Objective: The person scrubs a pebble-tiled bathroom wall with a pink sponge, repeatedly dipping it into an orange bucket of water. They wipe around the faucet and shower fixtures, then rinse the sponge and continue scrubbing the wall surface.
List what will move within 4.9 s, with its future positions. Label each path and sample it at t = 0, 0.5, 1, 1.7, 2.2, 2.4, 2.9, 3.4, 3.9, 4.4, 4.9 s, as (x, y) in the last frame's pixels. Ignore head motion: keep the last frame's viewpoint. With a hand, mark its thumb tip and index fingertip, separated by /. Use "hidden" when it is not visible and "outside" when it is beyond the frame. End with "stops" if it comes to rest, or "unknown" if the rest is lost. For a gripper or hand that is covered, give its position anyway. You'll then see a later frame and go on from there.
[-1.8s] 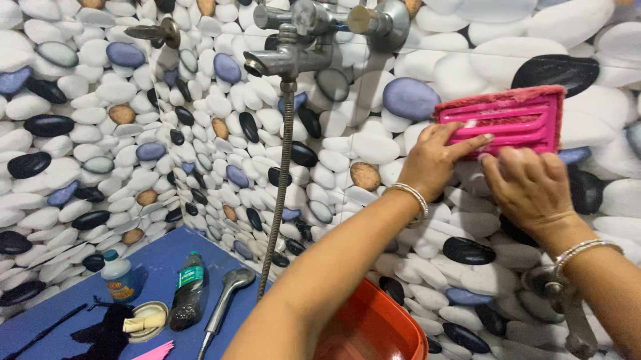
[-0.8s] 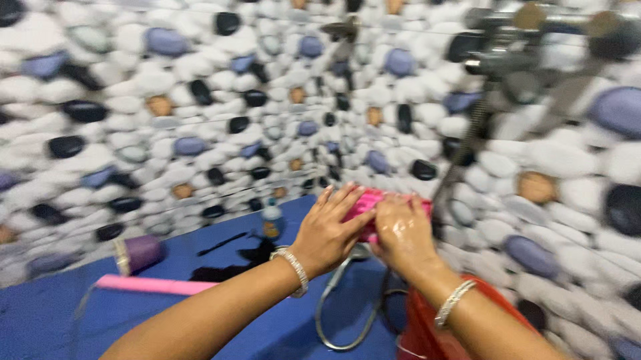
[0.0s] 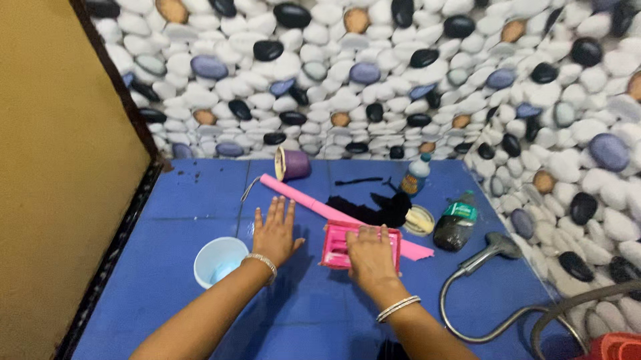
pink scrubbing sponge with handle: (361, 247) (320, 255) (326, 252) (429, 257) (405, 263) (409, 265) (430, 260) (444, 253) (433, 253) (450, 259) (462, 246)
light blue plastic detergent tub: (221, 264) (221, 264) (240, 240) (388, 270) (424, 276) stops
left hand: (300, 241)/(290, 202) (241, 245)/(237, 215) (251, 255)/(254, 254) (367, 283)/(369, 282) (417, 295)/(419, 269) (428, 286)/(433, 257) (416, 308)/(433, 280) (410, 203)/(410, 212) (454, 298)/(459, 256) (423, 271)/(424, 251) (452, 234)/(478, 247)
right hand: (356, 264)/(353, 234) (317, 276)/(313, 243) (321, 272)/(317, 242) (413, 274)/(421, 242) (398, 256)/(416, 231) (417, 250)/(412, 238) (459, 256)/(433, 248) (473, 250)/(448, 233) (462, 252)/(439, 238) (476, 259)/(448, 236) (494, 266)/(500, 251)

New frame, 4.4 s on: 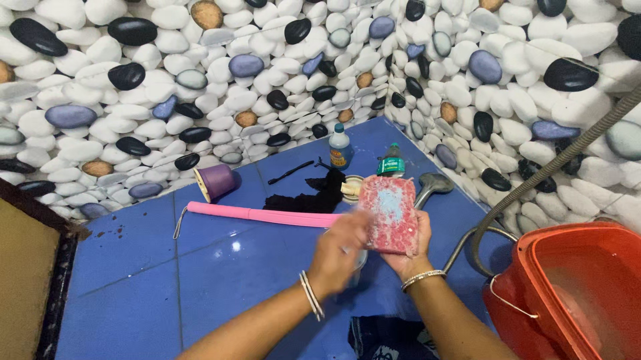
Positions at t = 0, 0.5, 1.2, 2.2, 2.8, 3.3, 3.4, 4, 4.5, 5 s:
pink scrubbing sponge with handle: (389, 214) (395, 199) (561, 225) (529, 227) (563, 242) (559, 223) (522, 208) (522, 224) (550, 237) (624, 240)
left hand: (363, 235)/(361, 215) (384, 191)/(409, 195) (542, 218)/(564, 225) (519, 223)/(539, 231) (559, 235)/(587, 245) (544, 222)/(568, 224) (518, 212)/(538, 212) (521, 220)/(534, 220) (539, 233)/(560, 237) (613, 237)/(627, 244)
right hand: (410, 207)/(382, 193) (431, 206)/(435, 190) (573, 272)/(618, 233) (587, 191)/(574, 200) (598, 213)/(617, 200) (559, 210)/(563, 198) (563, 214)/(550, 212) (566, 212)/(554, 217) (565, 219)/(575, 199) outside

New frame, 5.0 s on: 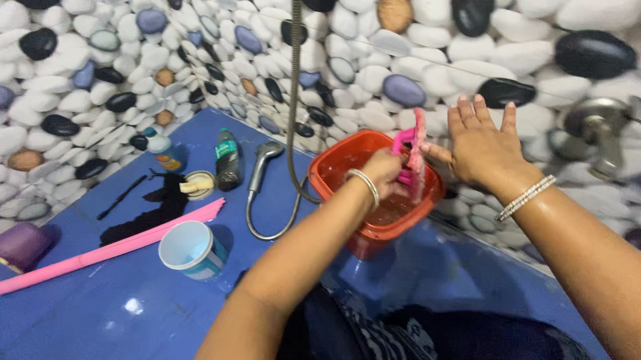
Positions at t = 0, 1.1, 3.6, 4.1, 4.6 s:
pink scrubbing sponge with handle: (414, 156) (587, 105) outside outside outside
left hand: (408, 157)/(416, 158) (597, 84)/(637, 74) outside outside outside
right hand: (424, 147)/(454, 104) (626, 161)/outside outside outside outside

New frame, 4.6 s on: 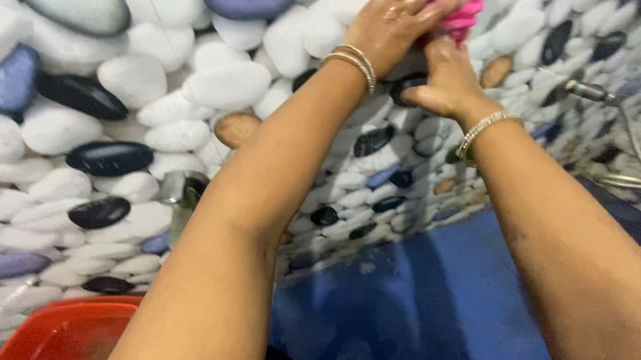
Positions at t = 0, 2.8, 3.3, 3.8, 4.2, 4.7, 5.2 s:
pink scrubbing sponge with handle: (451, 15) hidden (513, 94) (566, 41) (522, 99) (552, 14) outside

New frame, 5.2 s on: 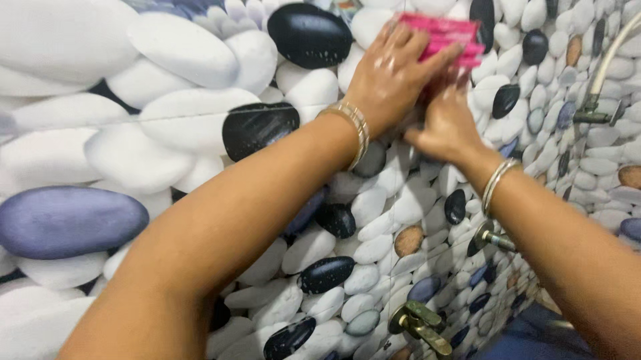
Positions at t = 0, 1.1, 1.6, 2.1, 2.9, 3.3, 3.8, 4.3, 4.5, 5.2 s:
pink scrubbing sponge with handle: (438, 44) outside (431, 14) outside outside (485, 214) (534, 81) (498, 140) (491, 155) (475, 238)
left hand: (423, 72)/(457, 39) outside (419, 34)/(448, 15) outside (476, 16)/outside (487, 228)/(498, 222) (533, 107)/(548, 94) (495, 165)/(505, 158) (483, 184)/(499, 168) (469, 256)/(473, 254)
right hand: (402, 131)/(422, 60) (422, 53)/outside (407, 105)/(427, 40) (455, 6)/(462, 5) (464, 68)/(472, 30) (465, 250)/(471, 228) (512, 124)/(512, 125) (479, 187)/(483, 167) (472, 192)/(472, 176) (460, 265)/(457, 255)

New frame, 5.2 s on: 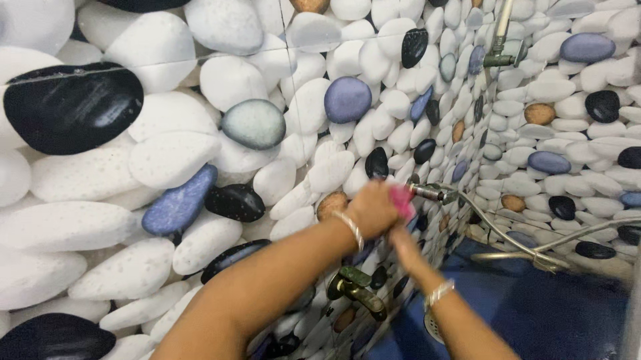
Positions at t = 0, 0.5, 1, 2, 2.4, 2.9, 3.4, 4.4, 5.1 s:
pink scrubbing sponge with handle: (397, 202) (404, 152) (380, 124) (310, 313) (378, 234) (370, 216) (371, 237) (398, 246) (399, 237)
left hand: (391, 223)/(395, 220) (401, 176)/(414, 174) (371, 151)/(383, 150) (297, 354)/(314, 334) (372, 268)/(378, 248) (376, 248)/(378, 231) (366, 272)/(368, 253) (395, 272)/(396, 261) (391, 276)/(398, 259)
right hand: (388, 227)/(386, 216) (400, 199)/(399, 192) (388, 182)/(383, 176) outside/(301, 343) (387, 268)/(373, 262) (371, 240)/(369, 233) (366, 258)/(385, 247) (403, 269)/(416, 240) (402, 261)/(410, 235)

